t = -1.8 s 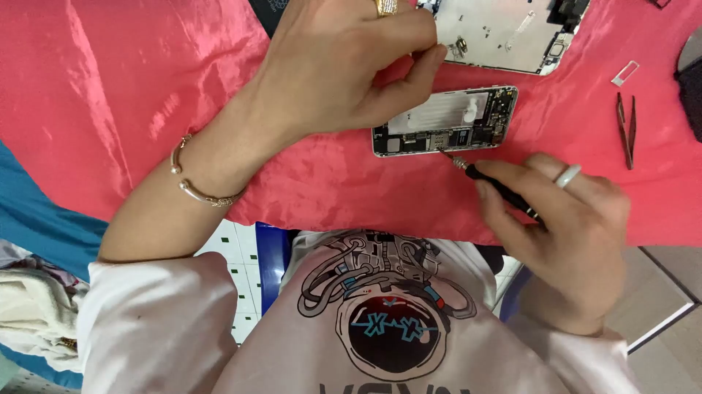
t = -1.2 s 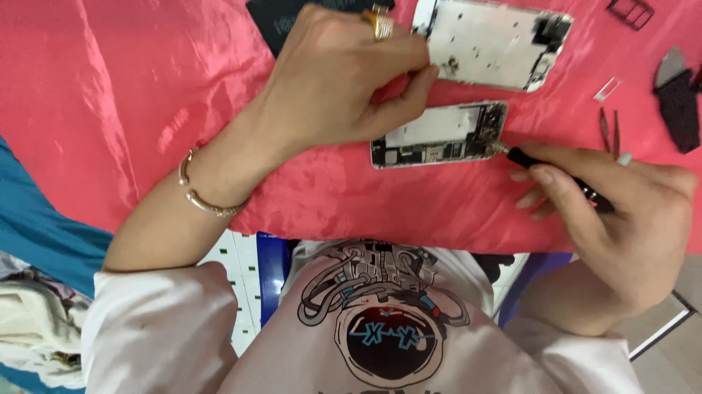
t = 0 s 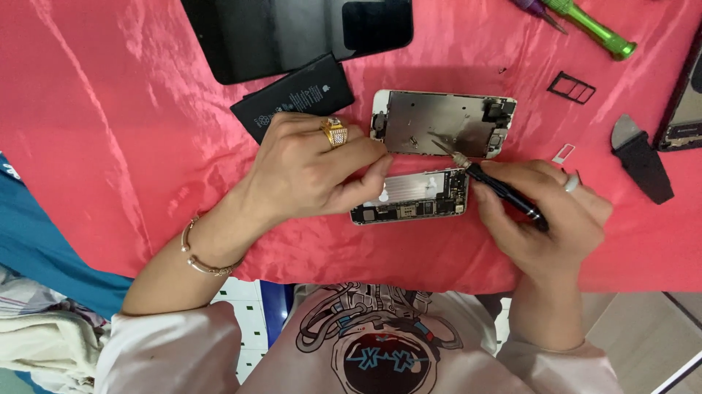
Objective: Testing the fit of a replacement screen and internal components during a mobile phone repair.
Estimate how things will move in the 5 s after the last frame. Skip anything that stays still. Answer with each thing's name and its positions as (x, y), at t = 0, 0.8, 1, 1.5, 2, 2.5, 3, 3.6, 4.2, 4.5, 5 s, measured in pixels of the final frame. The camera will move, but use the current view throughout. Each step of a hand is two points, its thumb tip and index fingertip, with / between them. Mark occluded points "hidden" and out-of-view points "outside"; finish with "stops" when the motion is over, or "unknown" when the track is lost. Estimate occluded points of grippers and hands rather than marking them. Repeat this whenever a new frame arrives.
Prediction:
black precision screwdriver with silver collar: (494, 186) (481, 186) (481, 193) (489, 185) (487, 188) (454, 200) (457, 201) (506, 244) (505, 251) (504, 254) (504, 273)
left hand: (383, 148)/(376, 151) (378, 136)/(375, 138) (380, 145)/(376, 146) (384, 162)/(390, 156) (380, 148)/(382, 144) (382, 159)/(390, 148) (377, 161)/(386, 149) (410, 237)/(435, 226) (411, 244)/(425, 244) (419, 249)/(422, 241) (408, 244)/(418, 243)
right hand: (476, 185)/(494, 167) (471, 185)/(479, 166) (467, 190)/(476, 173) (480, 188)/(493, 174) (477, 189)/(487, 174) (446, 205)/(453, 188) (446, 201)/(457, 185) (512, 262)/(512, 232) (495, 264)/(509, 231) (493, 264)/(505, 236) (491, 278)/(505, 253)

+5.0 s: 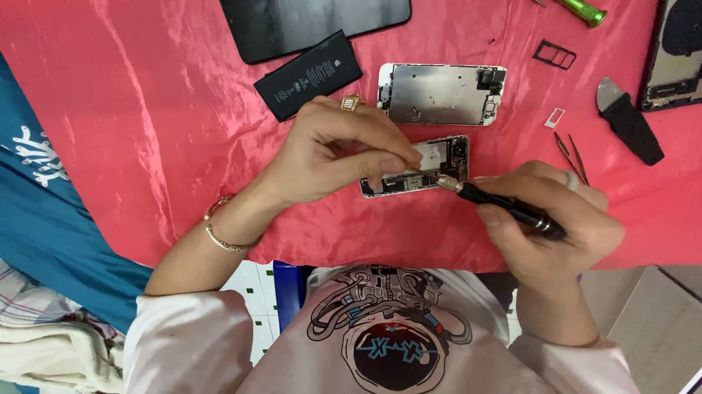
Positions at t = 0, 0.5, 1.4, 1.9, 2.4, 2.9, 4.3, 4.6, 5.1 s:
black precision screwdriver with silver collar: (490, 201) (486, 199) (475, 196) (492, 198) (467, 210) (456, 204) (438, 194) (437, 192) (426, 190)
left hand: (400, 168)/(407, 161) (401, 174)/(410, 161) (415, 181)/(417, 161) (417, 201)/(428, 159) (392, 149)/(369, 157) (382, 146)/(369, 147) (376, 142)/(360, 148) stops
right hand: (480, 209)/(490, 182) (479, 207)/(488, 182) (477, 211)/(489, 188) (490, 205)/(502, 190) (463, 214)/(462, 195) (453, 200)/(450, 187) (435, 188)/(455, 181) (435, 187)/(470, 191) (432, 189)/(460, 193)

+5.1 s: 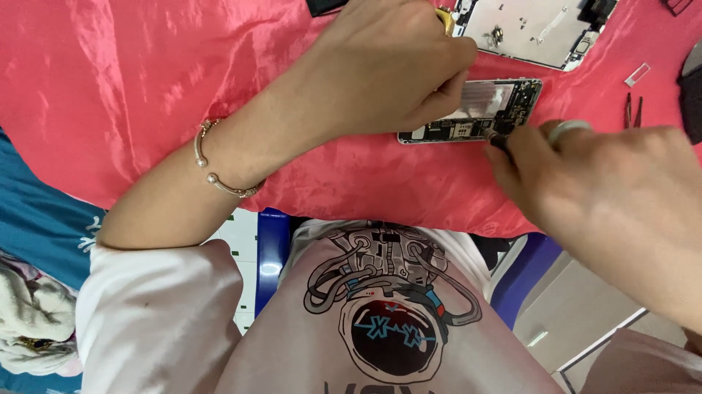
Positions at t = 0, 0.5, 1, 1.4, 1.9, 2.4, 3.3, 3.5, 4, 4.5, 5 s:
black precision screwdriver with silver collar: (500, 142) (489, 139) (503, 149) (518, 157) (612, 180) (600, 166) (608, 165) (606, 164) (598, 165) (559, 183) (528, 170)
left hand: (452, 64)/(425, 70) (454, 52)/(425, 63) (453, 46)/(409, 65) (470, 56)/(416, 70) (460, 57)/(411, 73) (455, 42)/(414, 62) (463, 37)/(418, 62) (460, 36)/(419, 62) (458, 36)/(415, 59) (449, 47)/(406, 69) (435, 65)/(400, 77)
right hand: (511, 142)/(549, 152) (541, 158)/(524, 142) (511, 146)/(535, 148) (515, 149)/(530, 143) (587, 181)/(615, 159) (595, 174)/(614, 156) (601, 168)/(622, 152) (597, 164)/(621, 150) (585, 169)/(617, 151) (539, 183)/(557, 166) (514, 168)/(522, 150)

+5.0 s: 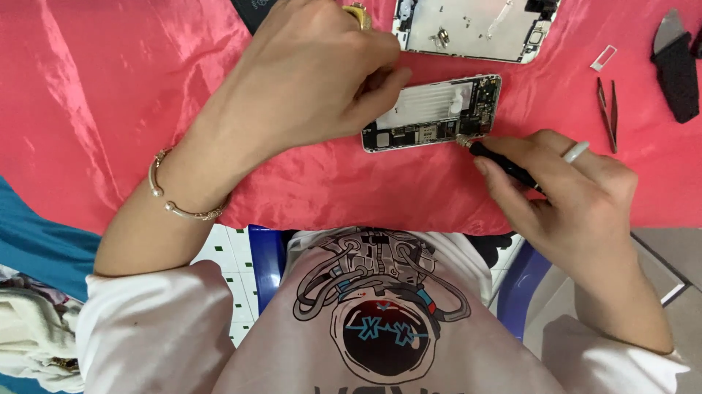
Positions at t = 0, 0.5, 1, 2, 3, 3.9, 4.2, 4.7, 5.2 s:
black precision screwdriver with silver collar: (500, 163) (483, 153) (451, 134) (452, 138) (458, 135) (512, 143) (557, 149) (552, 151) (520, 137)
left hand: (392, 68)/(358, 83) (390, 74)/(364, 79) (391, 65)/(361, 72) (380, 53)/(355, 67) (375, 52)/(349, 66) (378, 54)/(351, 68) (386, 64)/(356, 73) (393, 76)/(384, 77) (429, 130)/(449, 61)
right hand: (487, 162)/(492, 144) (480, 154)/(483, 134) (490, 163)/(483, 148) (491, 157)/(451, 119) (459, 151)/(469, 123) (509, 152)/(494, 127) (539, 158)/(545, 134) (527, 161)/(544, 137) (492, 151)/(512, 117)

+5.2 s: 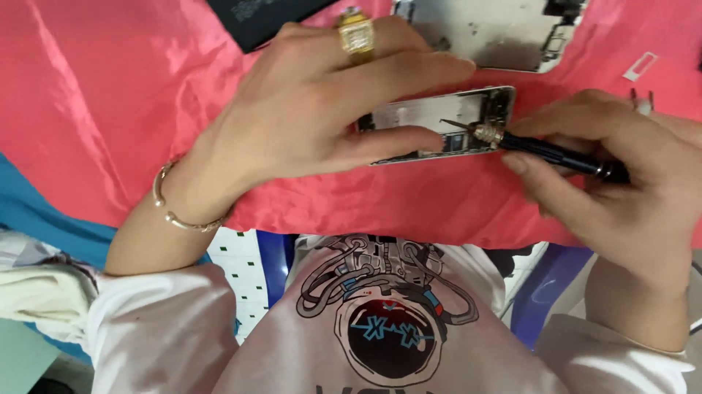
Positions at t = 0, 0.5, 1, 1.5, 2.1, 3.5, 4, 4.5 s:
black precision screwdriver with silver collar: (537, 149) (528, 131) (608, 107) (568, 115) (576, 155) (413, 165) (399, 163) (356, 143)
left hand: (436, 142)/(459, 70) (419, 122)/(415, 110) (428, 73)/(445, 48) (474, 68)/(516, 21) (392, 150)/(370, 107) (347, 133)/(349, 87) (350, 134)/(347, 95) (347, 127)/(340, 103)
right hand: (506, 162)/(529, 128) (501, 139)/(520, 102) (587, 114)/(600, 81) (548, 120)/(567, 98) (552, 164)/(570, 129) (411, 167)/(401, 147) (409, 165)/(395, 143) (379, 161)/(381, 155)

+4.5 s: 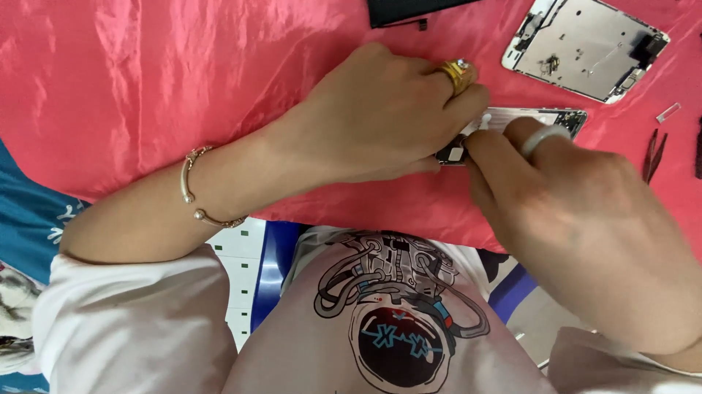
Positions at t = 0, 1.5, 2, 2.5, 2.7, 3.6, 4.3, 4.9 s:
black precision screwdriver with silver collar: (466, 142) (483, 155) (502, 164) (576, 187) (614, 205) (629, 183) (622, 180) (618, 175)
left hand: (449, 123)/(461, 98) (451, 136)/(455, 97) (450, 129)/(454, 95) (438, 146)/(460, 96) (447, 154)/(472, 91) (458, 148)/(490, 77) stops
right hand: (491, 164)/(496, 158) (479, 172)/(477, 126) (502, 171)/(489, 146) (546, 189)/(568, 166) (576, 209)/(607, 188) (605, 183)/(619, 172) (607, 185)/(614, 173) (611, 176)/(615, 161)

